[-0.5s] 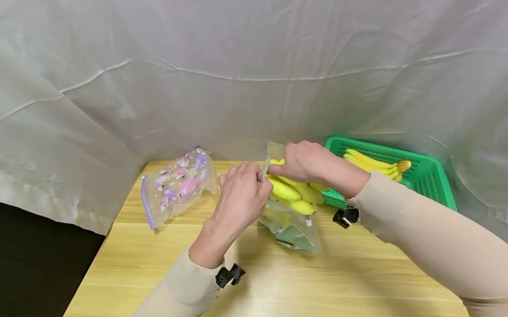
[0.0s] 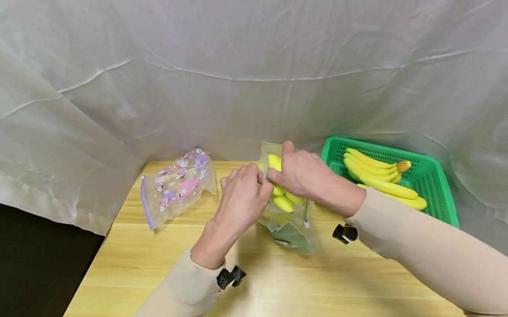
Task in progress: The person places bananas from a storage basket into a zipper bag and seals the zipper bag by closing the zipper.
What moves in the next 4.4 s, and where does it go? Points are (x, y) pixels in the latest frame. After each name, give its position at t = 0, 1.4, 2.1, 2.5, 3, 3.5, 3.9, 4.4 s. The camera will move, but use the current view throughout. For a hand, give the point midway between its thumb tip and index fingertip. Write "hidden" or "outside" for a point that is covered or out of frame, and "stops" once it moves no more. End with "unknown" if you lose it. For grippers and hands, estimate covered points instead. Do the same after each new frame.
yellow banana bunch: (283, 187) (275, 182) (282, 193) (281, 197) (281, 195) (284, 183) (281, 211) (278, 219)
zipper bag with green monster print: (286, 210) (277, 196) (282, 199) (282, 199) (285, 191) (279, 178) (277, 207) (276, 215)
left hand: (264, 184) (239, 177) (234, 162) (250, 162) (248, 164) (224, 169) (223, 186) (223, 190)
right hand: (282, 167) (301, 159) (305, 152) (304, 157) (325, 173) unknown

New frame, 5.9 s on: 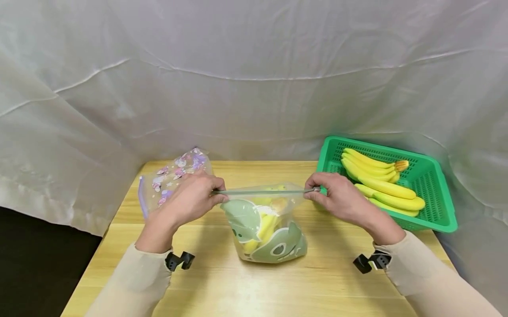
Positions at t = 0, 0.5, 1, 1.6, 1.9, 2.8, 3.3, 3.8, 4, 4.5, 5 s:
yellow banana bunch: (267, 222) (264, 223) (260, 224) (260, 228) (261, 232) (262, 231) (263, 229) (263, 229) (264, 229) (264, 228) (266, 224)

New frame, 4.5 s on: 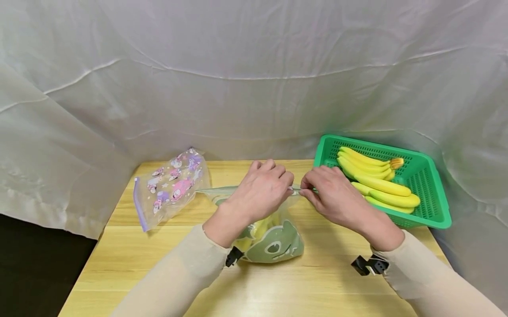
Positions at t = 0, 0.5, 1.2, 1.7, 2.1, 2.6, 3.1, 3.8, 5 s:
yellow banana bunch: (260, 228) (262, 224) (265, 222) (265, 220) (266, 219) (267, 219) (269, 217) (270, 215) (272, 208)
zipper bag with green monster print: (268, 226) (268, 223) (268, 222) (269, 221) (269, 221) (269, 220) (270, 219) (271, 218) (272, 210)
left hand: (289, 189) (281, 186) (278, 185) (273, 184) (270, 184) (261, 183) (252, 184) (239, 182) (238, 177)
right hand: (304, 192) (309, 190) (309, 188) (311, 188) (313, 188) (314, 188) (315, 187) (319, 186) (314, 166)

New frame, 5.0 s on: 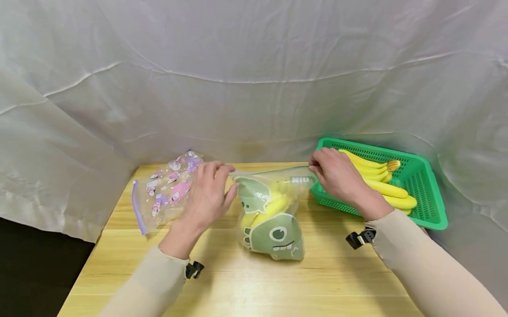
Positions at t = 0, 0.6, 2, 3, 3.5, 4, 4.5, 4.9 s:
yellow banana bunch: (271, 210) (272, 198) (272, 193) (280, 175) stops
zipper bag with green monster print: (271, 212) (275, 206) (273, 192) (279, 175) stops
zipper bag with pink and purple cartoon print: (168, 190) (168, 190) (168, 190) (168, 190) (168, 190) (168, 189) (178, 190) (190, 209)
left hand: (238, 179) (260, 199) (268, 192) (270, 184) (238, 183) (199, 176) (217, 202) (206, 211)
right hand: (312, 168) (301, 171) (280, 193) (289, 186) (286, 188) (274, 188) stops

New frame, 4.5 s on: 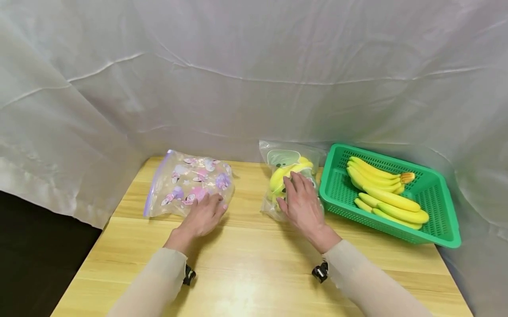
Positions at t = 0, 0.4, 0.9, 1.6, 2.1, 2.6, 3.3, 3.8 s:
zipper bag with pink and purple cartoon print: (189, 185) (200, 205) (197, 210) (211, 231) (211, 239) (209, 239) (231, 259) (229, 259)
left hand: (225, 200) (213, 208) (212, 203) (218, 246) (221, 236) (232, 251) (248, 266) (265, 255)
right hand: (284, 188) (283, 186) (283, 185) (284, 187) (265, 205) (248, 231) (274, 234) (280, 228)

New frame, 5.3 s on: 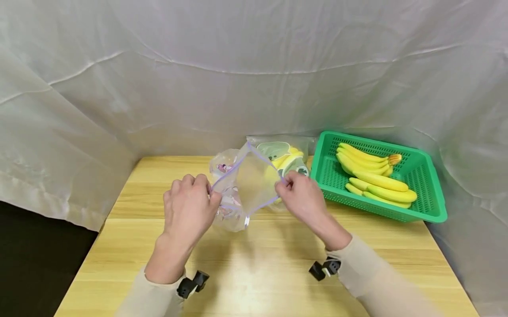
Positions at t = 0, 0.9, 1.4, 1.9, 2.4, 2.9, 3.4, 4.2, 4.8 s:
zipper bag with pink and purple cartoon print: (240, 186) (250, 209) (251, 201) (252, 207) (254, 209) (252, 205) (255, 205) (252, 199) (251, 199)
left hand: (213, 195) (236, 185) (219, 176) (225, 180) (231, 186) stops
right hand: (281, 189) (291, 188) (301, 187) (302, 184) (299, 181) (299, 183) (302, 180) (298, 186) (296, 186)

